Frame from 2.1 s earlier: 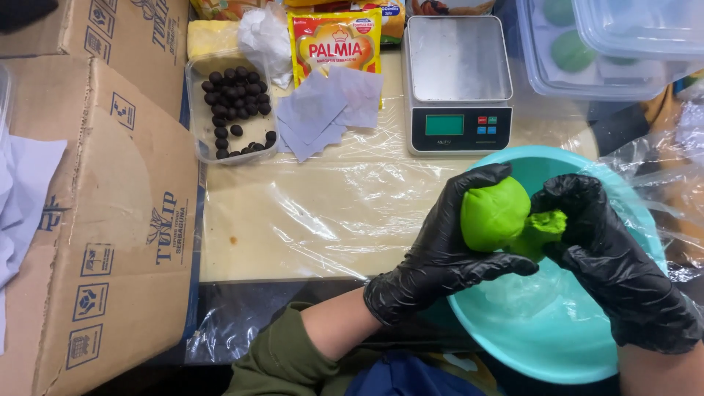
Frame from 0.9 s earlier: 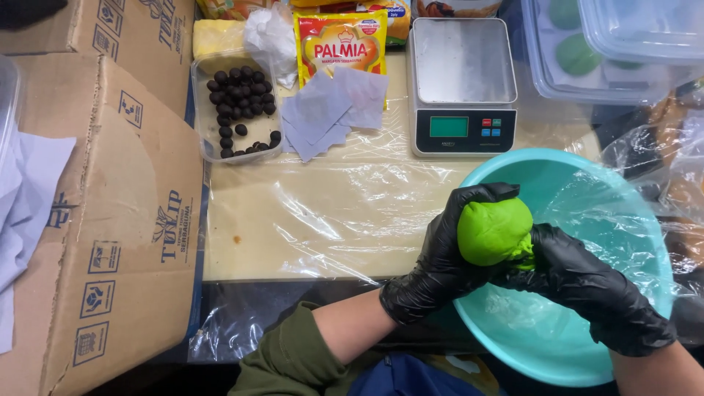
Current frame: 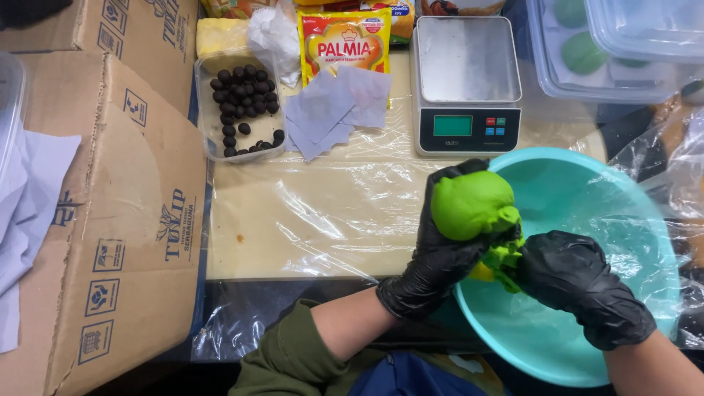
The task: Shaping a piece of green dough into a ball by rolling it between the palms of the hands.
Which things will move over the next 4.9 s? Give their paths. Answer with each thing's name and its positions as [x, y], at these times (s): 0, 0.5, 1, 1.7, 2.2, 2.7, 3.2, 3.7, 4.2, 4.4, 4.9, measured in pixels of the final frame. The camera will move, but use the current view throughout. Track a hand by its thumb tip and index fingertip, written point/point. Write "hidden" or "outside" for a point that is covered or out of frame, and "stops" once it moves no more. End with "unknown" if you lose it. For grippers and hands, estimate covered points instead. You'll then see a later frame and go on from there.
smooth green dough ball: [471, 206] [388, 162] [414, 218] [410, 216] [382, 196] [376, 184] [380, 193] [402, 206] [402, 251] [390, 287] [387, 220]
ragged green dough piece: [505, 264] [503, 268] [514, 274] [516, 267] [570, 265] stops
turquoise plastic basin: [565, 266] [565, 266] [565, 266] [592, 252] [606, 250] stops
clear plastic sheet: [658, 198] [658, 198] [660, 217] [574, 258] [575, 252] stops
left hand: [488, 241]/[457, 172] [430, 192]/[376, 134] [458, 250]/[408, 187] [441, 233]/[408, 190] [368, 188]/[372, 168] [398, 192]/[377, 173] [408, 201]/[383, 182] [424, 224]/[410, 184] [343, 162]/[336, 142] [362, 176]/[358, 162] [349, 163]/[348, 153]
right hand: [501, 271]/[516, 269] [525, 292]/[509, 231] [631, 313]/[586, 231] [558, 277]/[518, 228] [651, 193]/[626, 185] unknown

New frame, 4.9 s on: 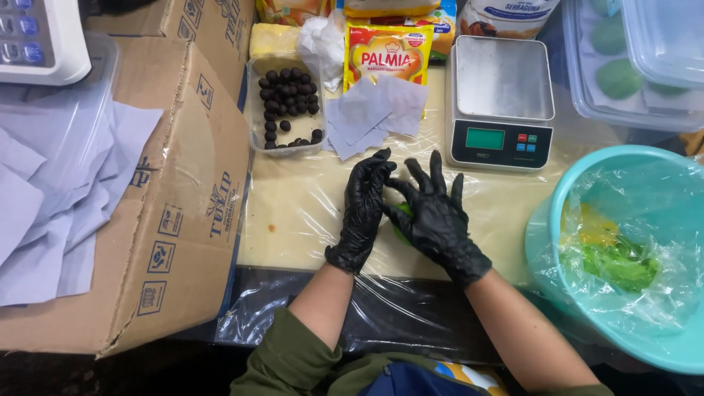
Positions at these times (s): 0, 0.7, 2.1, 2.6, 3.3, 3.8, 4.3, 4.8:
smooth green dough ball: [416, 223] [412, 248] [418, 250] [413, 237] [405, 218] [418, 262] [405, 217] [417, 244]
left hand: [386, 164]/[386, 155] [379, 163]/[381, 153] [363, 164]/[375, 150] [370, 155]/[376, 149] [368, 156]/[376, 150] [366, 163]/[377, 158] [369, 159]/[379, 153] [371, 159]/[378, 149]
right hand: [383, 211]/[387, 182] [395, 271]/[390, 237] [389, 262]/[376, 222] [381, 229]/[373, 188] [382, 192]/[383, 150] [380, 295]/[369, 249] [377, 207]/[381, 166] [384, 260]/[379, 217]

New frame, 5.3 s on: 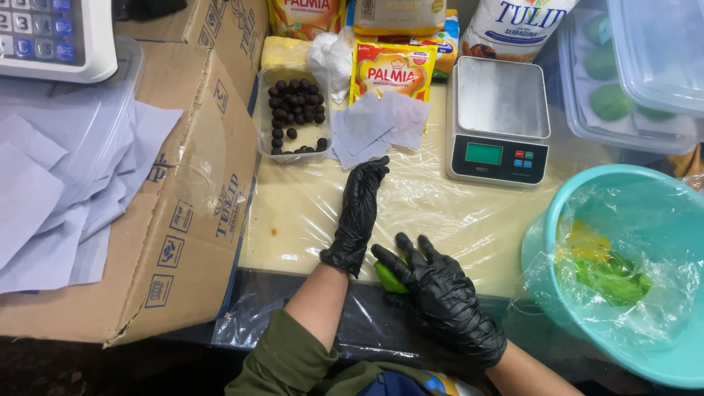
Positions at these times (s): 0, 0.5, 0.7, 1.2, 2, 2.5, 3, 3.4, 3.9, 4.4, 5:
smooth green dough ball: [405, 276] [406, 209] [411, 210] [421, 234] [413, 216] [426, 260] [412, 228] [423, 249] [413, 234] [421, 246] [419, 231]
left hand: [375, 172]/[383, 159] [379, 165]/[386, 162] [381, 164]/[387, 161] [380, 166]/[387, 165] [383, 169]/[388, 168] stops
right hand: [389, 296]/[375, 246] [393, 234]/[387, 189] [396, 184]/[392, 155] [383, 240]/[380, 196] [385, 194]/[389, 156] [389, 298]/[382, 249] [384, 221]/[385, 185] [387, 266]/[381, 220] [386, 241]/[383, 203] [385, 263]/[380, 219] [390, 230]/[387, 196]

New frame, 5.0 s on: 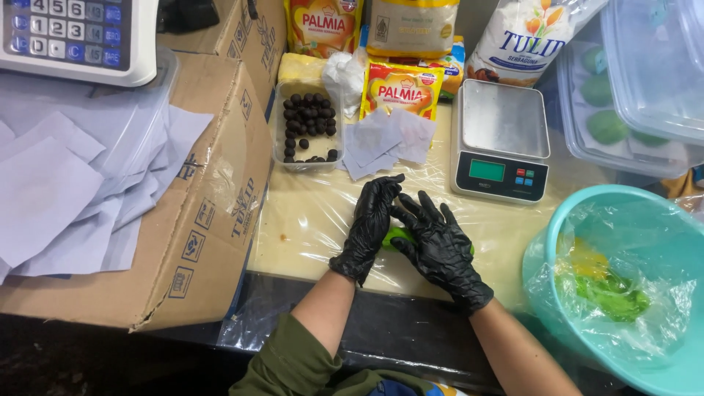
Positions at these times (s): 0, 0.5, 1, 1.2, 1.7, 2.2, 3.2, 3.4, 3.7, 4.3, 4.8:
smooth green dough ball: [422, 241] [436, 245] [428, 252] [423, 253] [411, 256] [408, 264] [416, 227] [415, 241] [407, 251] [414, 235] [409, 265]
left hand: [392, 180]/[398, 176] [429, 214]/[426, 197] [435, 212]/[430, 189] [436, 206]/[425, 180] [385, 182]/[395, 165] [396, 182]/[409, 170] [395, 182]/[408, 177] [396, 182]/[410, 178] [398, 182]/[410, 178] [400, 182]/[413, 180] [397, 179]/[410, 175]
right hand: [394, 239]/[391, 206] [446, 210]/[436, 209] [423, 225]/[426, 219] [414, 238]/[421, 226] [395, 271]/[398, 238] [396, 265]/[390, 234] [403, 250]/[409, 206] [410, 229]/[413, 212] [404, 260]/[391, 230] [399, 237]/[403, 194] [408, 298]/[395, 263]

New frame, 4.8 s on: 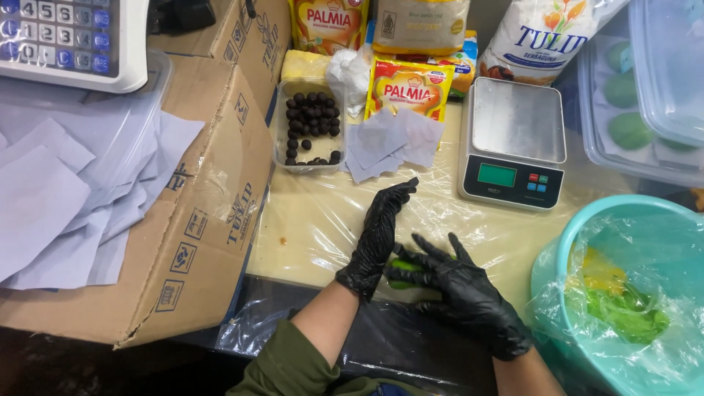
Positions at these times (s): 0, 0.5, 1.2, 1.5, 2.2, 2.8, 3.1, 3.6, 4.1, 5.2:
smooth green dough ball: [411, 274] [410, 277] [441, 255] [421, 245] [424, 221] [427, 222] [429, 238] [426, 225] [427, 222] [436, 254]
left hand: [400, 186]/[414, 181] [399, 189]/[414, 181] [455, 260]/[451, 215] [436, 297]/[447, 236] [421, 249]/[427, 214] [419, 244]/[427, 193] [430, 252]/[418, 242] [430, 246]/[426, 202] [423, 248]/[427, 197] [429, 267]/[420, 258]
right hand: [409, 308]/[398, 271] [414, 306]/[403, 283] [459, 223]/[446, 211] [427, 257]/[427, 217] [432, 239]/[429, 208] [419, 241]/[429, 196] [436, 255]/[434, 246] [424, 240]/[434, 203] [423, 244]/[431, 202] [430, 280]/[439, 275]

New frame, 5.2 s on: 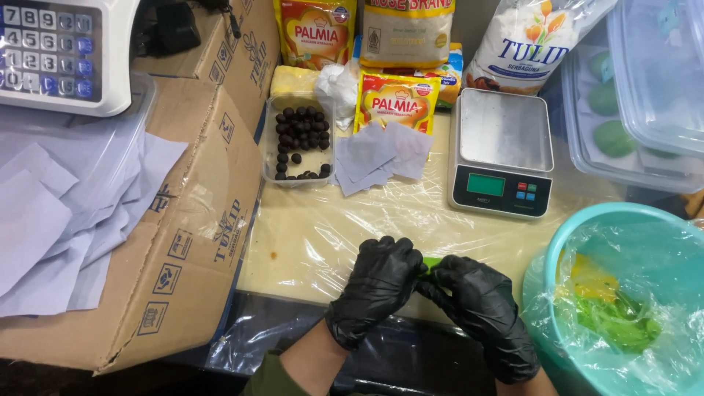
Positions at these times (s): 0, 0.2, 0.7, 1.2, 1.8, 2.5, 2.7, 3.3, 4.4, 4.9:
smooth green dough ball: [428, 264] [420, 255] [416, 251] [413, 238] [415, 245] [417, 259] [414, 229] [416, 265] [412, 237] [415, 264]
left hand: [421, 277]/[412, 269] [417, 263]/[418, 246] [416, 265]/[417, 223] [421, 230]/[409, 184] [411, 249]/[422, 205] [412, 277]/[423, 232] [416, 234]/[417, 189] [411, 287]/[420, 249] [413, 249]/[419, 213] [410, 277]/[421, 238]
right hand: [422, 291]/[431, 286] [417, 276]/[424, 262] [421, 282]/[421, 232] [407, 253]/[421, 200] [423, 264]/[419, 222] [421, 276]/[422, 240] [429, 242]/[418, 208] [417, 280]/[414, 261] [424, 241]/[410, 217] [419, 276]/[413, 250]

